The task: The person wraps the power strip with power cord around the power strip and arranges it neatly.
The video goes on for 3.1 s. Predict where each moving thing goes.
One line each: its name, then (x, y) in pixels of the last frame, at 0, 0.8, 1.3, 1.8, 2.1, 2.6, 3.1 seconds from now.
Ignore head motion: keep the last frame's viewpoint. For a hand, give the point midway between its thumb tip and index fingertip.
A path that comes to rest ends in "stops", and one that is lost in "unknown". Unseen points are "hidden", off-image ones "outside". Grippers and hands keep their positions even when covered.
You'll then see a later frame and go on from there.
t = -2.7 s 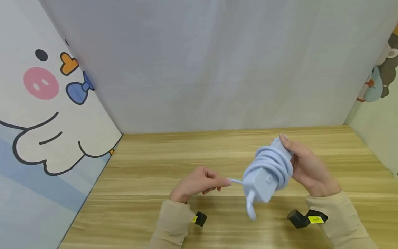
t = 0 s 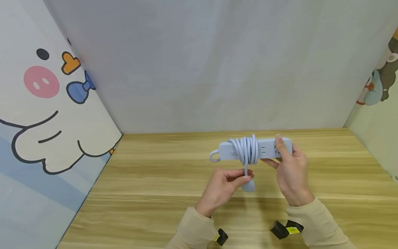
white power strip with cord: (252, 149) (255, 146) (254, 147) (247, 154) (239, 166) (239, 178) (239, 183)
left hand: (247, 172) (238, 166) (223, 158) (210, 151) (216, 163) (211, 166) (216, 170)
right hand: (269, 137) (272, 137) (269, 137) (258, 143) (249, 161) (247, 177) (246, 181)

